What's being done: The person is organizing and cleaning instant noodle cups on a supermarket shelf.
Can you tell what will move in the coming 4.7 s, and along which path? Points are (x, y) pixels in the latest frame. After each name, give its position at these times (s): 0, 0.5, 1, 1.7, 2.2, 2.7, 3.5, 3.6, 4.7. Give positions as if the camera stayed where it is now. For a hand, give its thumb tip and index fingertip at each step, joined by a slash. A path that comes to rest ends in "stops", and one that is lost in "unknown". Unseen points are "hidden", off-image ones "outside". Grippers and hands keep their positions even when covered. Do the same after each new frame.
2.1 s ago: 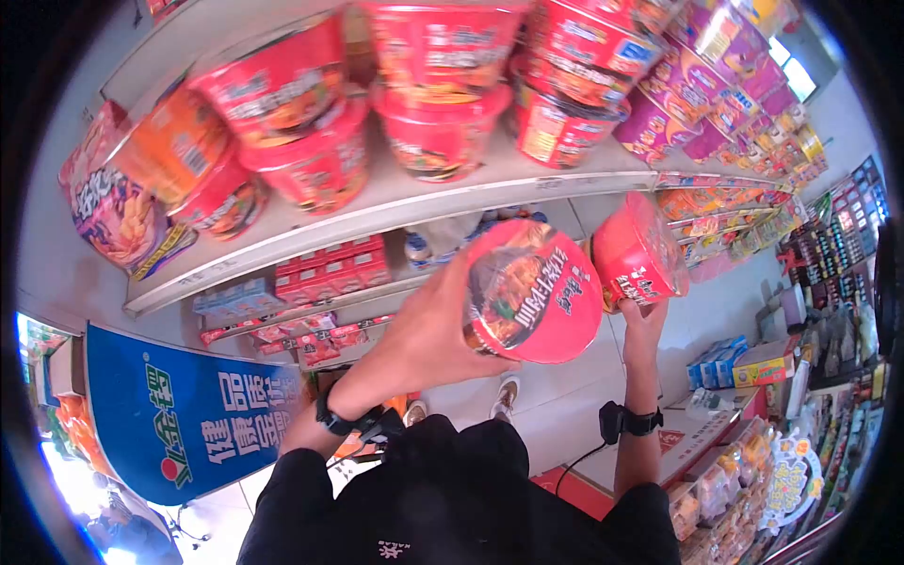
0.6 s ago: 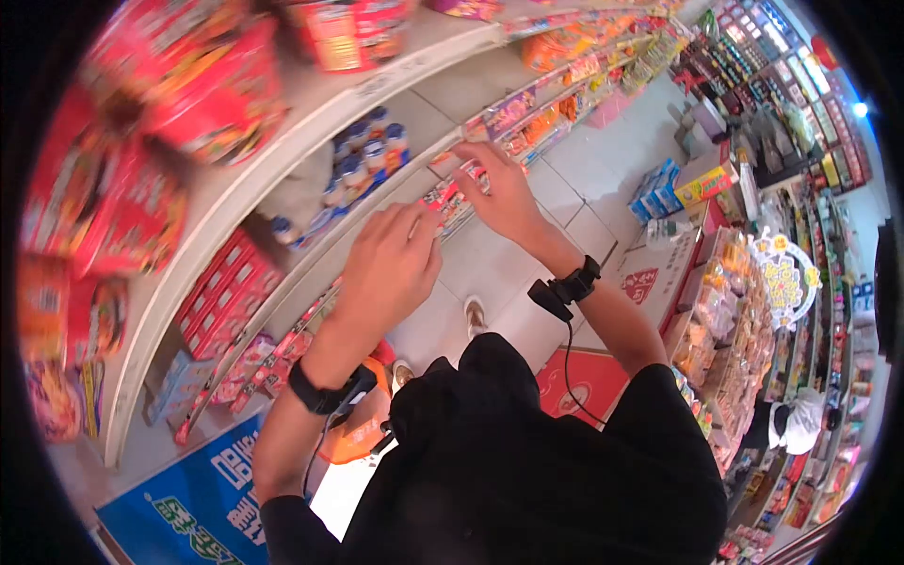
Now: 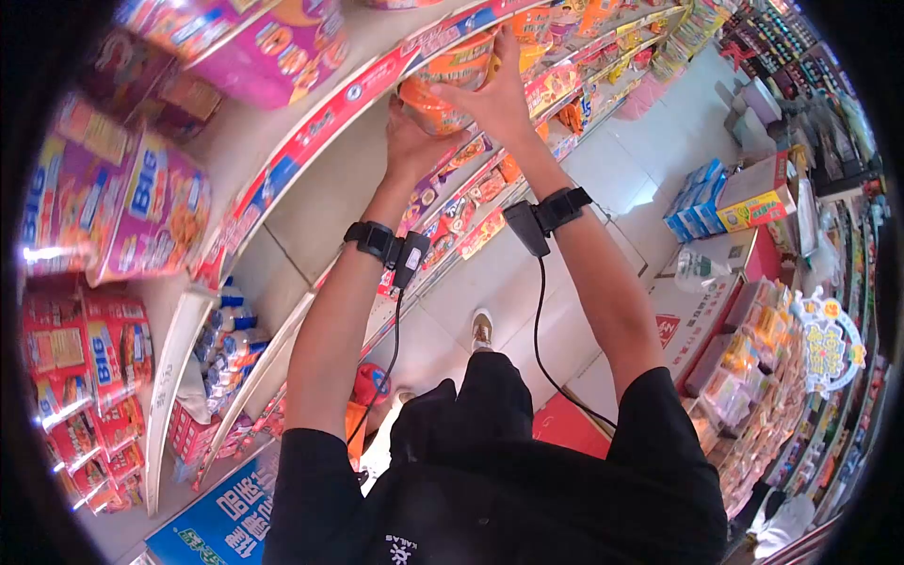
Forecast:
orange noodle cup with green lettering: (428, 112) (381, 114) (223, 484) hidden hidden hidden hidden hidden hidden
orange noodle cup with green lettering: (455, 68) (483, 74) (390, 323) (176, 480) (144, 492) (176, 453) hidden hidden hidden
left hand: (463, 129)/(404, 91) (382, 148)/(366, 114) (283, 451)/(216, 399) unknown
right hand: (432, 87)/(502, 26) (466, 116)/(506, 52) (392, 383)/(418, 321) (210, 525)/(177, 493) (180, 554)/(142, 531) (186, 531)/(167, 509) unknown

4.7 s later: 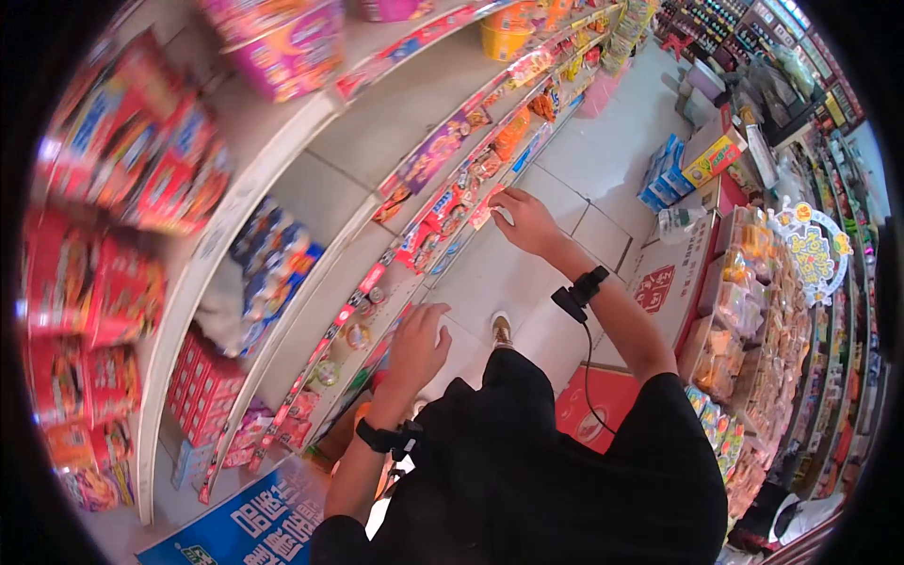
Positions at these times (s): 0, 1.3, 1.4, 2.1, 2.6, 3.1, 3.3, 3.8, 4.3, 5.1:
yellow noodle cup with tomato picture: (504, 40) hidden hidden (461, 52) (494, 123) (517, 258) (499, 310) (268, 417) (180, 474) (171, 421)
orange noodle bowl with dark-trimmed lid: (511, 13) outside (539, 0) (533, 19) (567, 88) (593, 207) (577, 260) (368, 383) (234, 433) (272, 457)
left hand: (445, 330)/(447, 309) (519, 43)/(499, 23) (511, 42)/(500, 29) (469, 79)/(437, 57) (501, 169)/(450, 111) (534, 300)/(471, 242) (518, 349)/(451, 296) (312, 430)/(236, 427) (213, 478)/(166, 484) (167, 424)/(148, 418)
right hand: (497, 215)/(496, 205) (513, 14)/outside (512, 14)/outside (531, 40)/(541, 22) (556, 133)/(577, 106) (583, 252)/(601, 213) (571, 299)/(585, 256) (407, 395)/(404, 325) (273, 452)/(252, 386) (306, 478)/(286, 417)

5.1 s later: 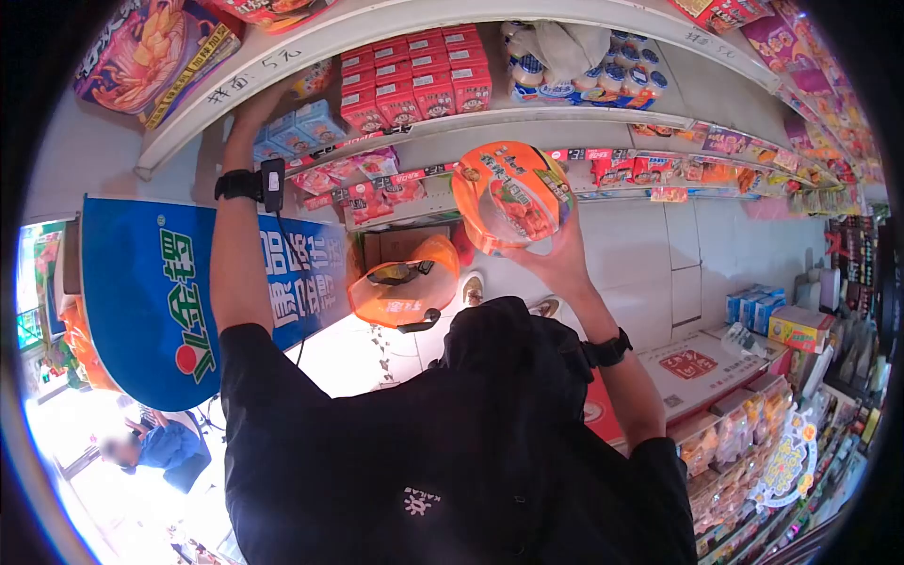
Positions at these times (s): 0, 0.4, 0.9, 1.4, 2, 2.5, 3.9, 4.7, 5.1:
orange noodle bowl with dark-trimmed lid: (511, 196) (517, 206) (490, 215) (444, 201) (277, 141) (286, 111) hidden hidden hidden
pale yellow chicken noodle cup: (813, 136) (813, 136) (813, 136) (813, 136) (813, 136) (813, 136) (813, 136) (808, 132) (770, 117)
light blue drink carton pack: (299, 133) (298, 134) (294, 119) (289, 115) hidden hidden hidden hidden hidden
left hand: (303, 79)/(276, 60) (291, 122)/(266, 88) (263, 121)/(268, 90) (268, 82)/(271, 82) (239, 113)/(243, 98) (290, 116)/(270, 85) (684, 189)/(695, 186) (784, 162)/(783, 138) (784, 142)/(778, 103)
right hand: (501, 249)/(543, 178) (503, 258)/(545, 192) (483, 267)/(520, 199) (433, 255)/(475, 173) (282, 188)/(310, 102) (272, 155)/(301, 82) (773, 204)/(786, 207) (810, 132)/(823, 137) (793, 154)/(807, 147)

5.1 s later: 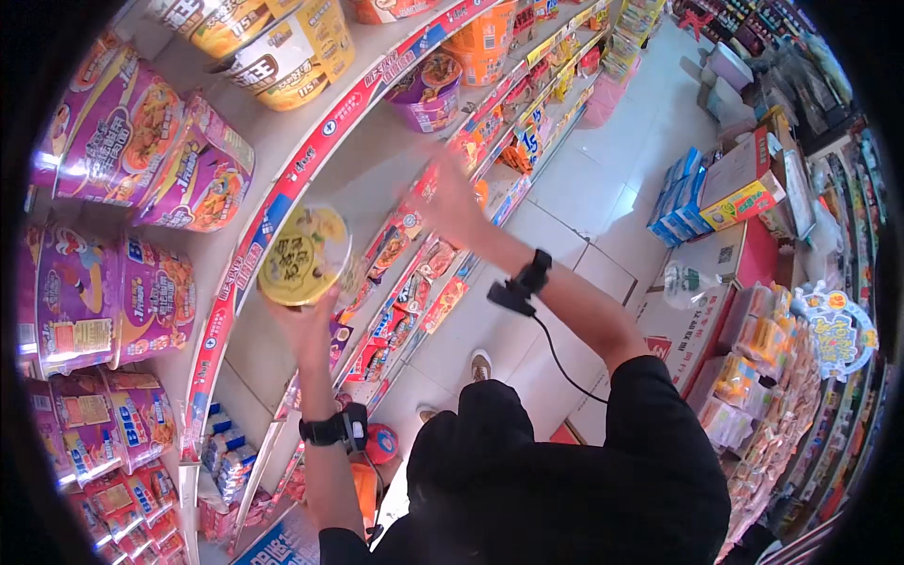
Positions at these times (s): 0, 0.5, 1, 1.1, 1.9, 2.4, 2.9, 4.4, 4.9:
pale yellow chicken noodle cup: (307, 257) (291, 317) (253, 484) (248, 525) outside (211, 564) (207, 559) hidden hidden
purple noodle cup: (428, 93) (421, 105) (419, 383) (391, 422) (211, 519) hidden hidden hidden hidden
left hand: (335, 275)/(271, 253) (306, 347)/(255, 331) (303, 476)/(239, 444) (298, 507)/(234, 478) outside outside outside/(198, 564) (200, 545)/(192, 551) (329, 498)/(329, 492)
right hand: (383, 227)/(401, 154) (391, 137)/(429, 86) (408, 437)/(412, 390) (383, 476)/(380, 437) (233, 555)/(213, 540) (184, 507)/(173, 499) (195, 522)/(186, 514) (236, 537)/(221, 531) (473, 421)/(479, 403)

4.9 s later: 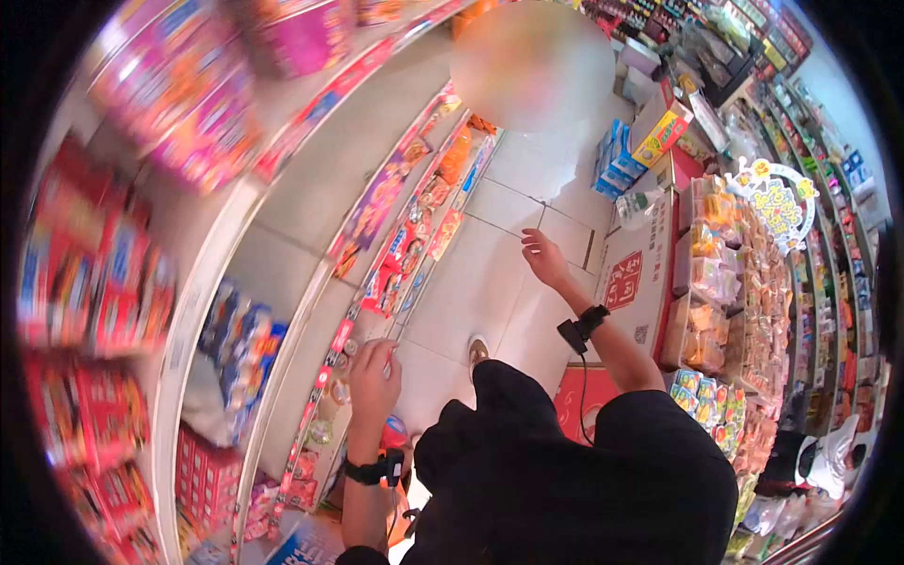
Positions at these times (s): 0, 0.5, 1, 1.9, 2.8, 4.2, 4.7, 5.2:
orange noodle cup with tomato picture: hidden (493, 18) (482, 17) (480, 14) (495, 145) hidden hidden hidden
orange noodle cup with tomato picture: hidden outside outside (522, 7) (548, 134) (314, 248) (269, 266) (272, 260)
white cleaning cloth: (205, 410) (205, 410) (205, 410) (205, 410) (205, 410) (205, 410) (207, 433) (204, 396)
left hand: (392, 358)/(392, 345) (505, 128)/(491, 106) (487, 33)/(456, 17) (469, 48)/(440, 25) (510, 196)/(468, 146) (250, 250)/(234, 239) (205, 347)/(192, 347) (205, 411)/(186, 383)
right hand: (521, 249)/(522, 230) (527, 101)/(536, 85) (484, 13)/(504, 2) (521, 33)/(514, 16) (559, 164)/(563, 148) (327, 298)/(335, 233) (285, 293)/(285, 226) (361, 332)/(351, 298)

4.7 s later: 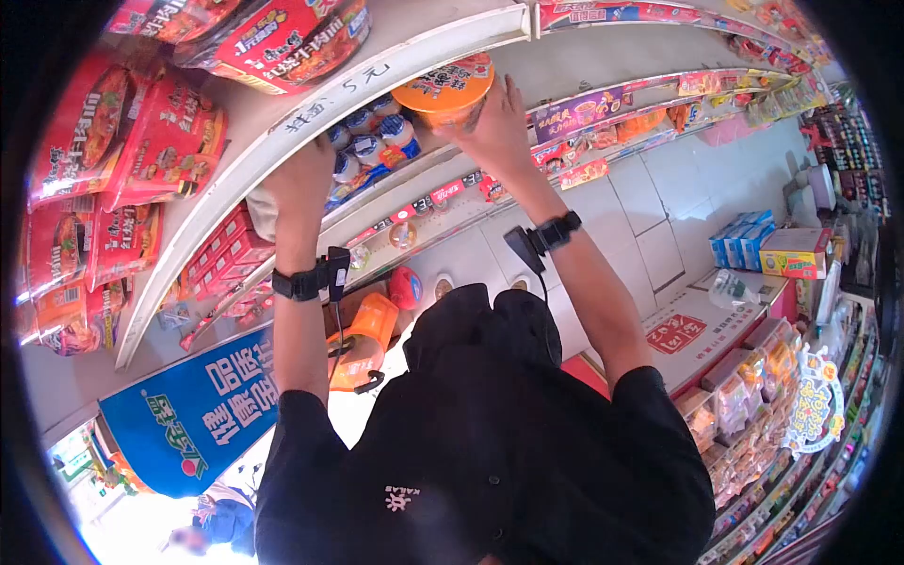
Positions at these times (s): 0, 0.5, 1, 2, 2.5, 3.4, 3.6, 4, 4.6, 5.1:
white cleaning cloth: (264, 209) (291, 173) (660, 176) (754, 53) (723, 66) (674, 50) (650, 55) (710, 65) (716, 67) (607, 73)
left hand: (323, 125)/(306, 118) (282, 189)/(281, 150) (633, 185)/(658, 164) (684, 21)/(687, 13) (698, 36)/(683, 17) (650, 16)/(646, 4) (623, 19)/(614, 5) (696, 37)/(683, 18) (690, 34)/(682, 18) (581, 33)/(566, 14)
right hand: (443, 126)/(491, 70) (500, 216)/(518, 182) (635, 200)/(649, 176) (757, 65)/(754, 54) (708, 54)/(707, 38) (652, 42)/(654, 22) (634, 46)/(635, 23) (686, 51)/(687, 36) (684, 49)/(689, 35) (568, 58)/(582, 35)

